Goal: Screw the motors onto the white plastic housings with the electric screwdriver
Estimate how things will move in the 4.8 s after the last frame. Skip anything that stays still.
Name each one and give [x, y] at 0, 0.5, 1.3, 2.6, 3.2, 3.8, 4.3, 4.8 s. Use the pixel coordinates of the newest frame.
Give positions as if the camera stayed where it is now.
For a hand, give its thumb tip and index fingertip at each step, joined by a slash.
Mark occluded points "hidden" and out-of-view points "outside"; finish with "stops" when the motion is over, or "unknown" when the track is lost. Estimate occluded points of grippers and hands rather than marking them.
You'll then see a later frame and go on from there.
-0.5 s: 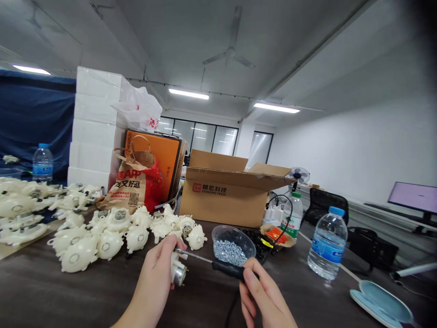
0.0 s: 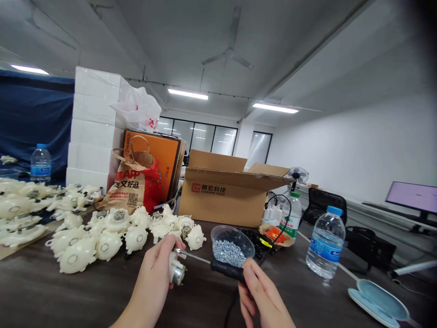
black-handled screwdriver: [216, 265] [216, 266] [217, 266] [218, 268] [216, 266] [219, 298] [224, 293] [225, 292]
white plastic housing with motor: [175, 269] [175, 269] [176, 270] [176, 272] [175, 270] [181, 281] [183, 282] [183, 284]
left hand: [175, 239]/[183, 251] [175, 239]/[182, 251] [177, 237]/[183, 251] [176, 237]/[183, 254] [176, 237]/[183, 253] [186, 243]/[189, 269] stops
right hand: [243, 264]/[238, 282] [243, 266]/[237, 278] [244, 267]/[238, 279] [245, 265]/[243, 290] [236, 269]/[235, 284] [217, 300]/[219, 326] [224, 302]/[218, 299] [227, 301]/[222, 293]

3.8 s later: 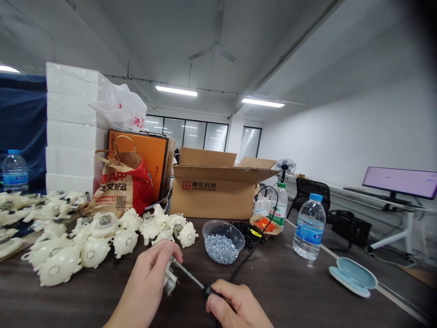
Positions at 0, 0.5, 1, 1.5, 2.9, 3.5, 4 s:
black-handled screwdriver: [207, 291] [214, 285] [216, 284] [216, 298] [226, 279] stops
white plastic housing with motor: [169, 279] [171, 279] [171, 282] [173, 285] [173, 295] [188, 307] [193, 285]
left hand: [173, 240]/[177, 266] [175, 240]/[180, 264] [173, 243]/[181, 266] [176, 245]/[182, 269] [184, 248]/[192, 268] [185, 247]/[202, 283] [194, 290]/[206, 271]
right hand: [206, 292]/[209, 317] [213, 293]/[208, 291] [215, 292]/[211, 285] [210, 281]/outside [225, 278]/[227, 280] [209, 292]/[203, 294] [223, 290]/[214, 281]

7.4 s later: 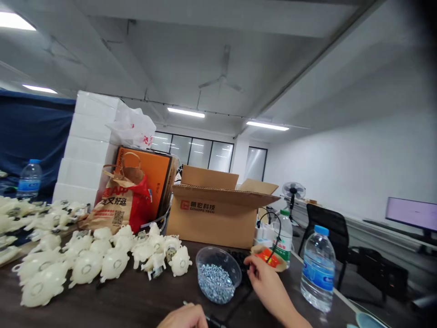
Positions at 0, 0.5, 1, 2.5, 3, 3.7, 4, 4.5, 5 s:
white plastic housing with motor: hidden hidden outside [180, 304] [185, 311] outside outside outside outside
small black plastic clip: hidden hidden hidden hidden hidden [218, 326] outside outside outside

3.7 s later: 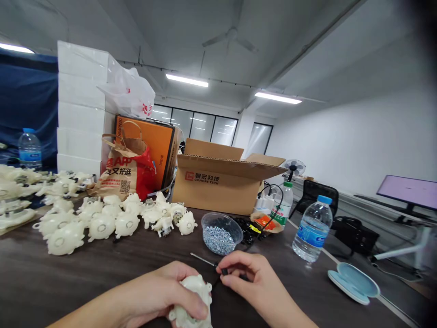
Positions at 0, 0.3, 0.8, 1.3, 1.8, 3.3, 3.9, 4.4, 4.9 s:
white plastic housing with motor: [193, 302] [189, 309] [192, 311] [194, 315] [192, 288] [193, 287] [192, 309] [193, 308] [194, 319]
small black plastic clip: [225, 272] [221, 284] [215, 291] [211, 299] [211, 290] [212, 289] [208, 283] [208, 282] hidden
left hand: [203, 319]/[205, 293] [205, 303]/[209, 296] [203, 281]/[204, 292] [204, 299]/[202, 305] [201, 297]/[202, 296] [200, 293]/[204, 296] [204, 283]/[202, 289] [208, 284]/[202, 293] [208, 293]/[199, 308]
right hand: [222, 275]/[217, 268] [218, 293]/[213, 286] [215, 297]/[211, 291] [211, 300]/[208, 296] [217, 228]/[218, 235] [223, 217]/[219, 218] [219, 289]/[222, 298] [213, 292]/[211, 292] [212, 298]/[203, 297]

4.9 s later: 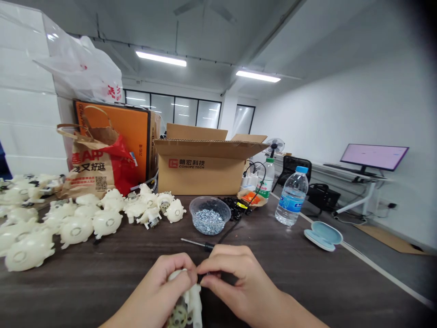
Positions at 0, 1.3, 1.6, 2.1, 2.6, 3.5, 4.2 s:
small black plastic clip: hidden [197, 263] [197, 263] [198, 266] [198, 272] [200, 284] [200, 281]
left hand: [198, 273]/[191, 289] [195, 267]/[192, 281] [195, 266]/[190, 279] [192, 261]/[190, 281] [187, 268]/[186, 286] [184, 287]/[188, 299] [183, 284]/[185, 294]
right hand: [201, 277]/[193, 278] [199, 280]/[197, 280] [198, 279]/[197, 281] [197, 283]/[199, 262] [193, 287]/[188, 273] [190, 311]/[187, 282] [220, 238]/[218, 248]

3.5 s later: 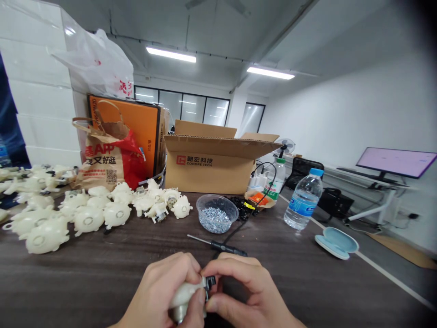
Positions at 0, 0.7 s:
right hand: [201, 309]/[197, 280] [230, 238]/[227, 248]

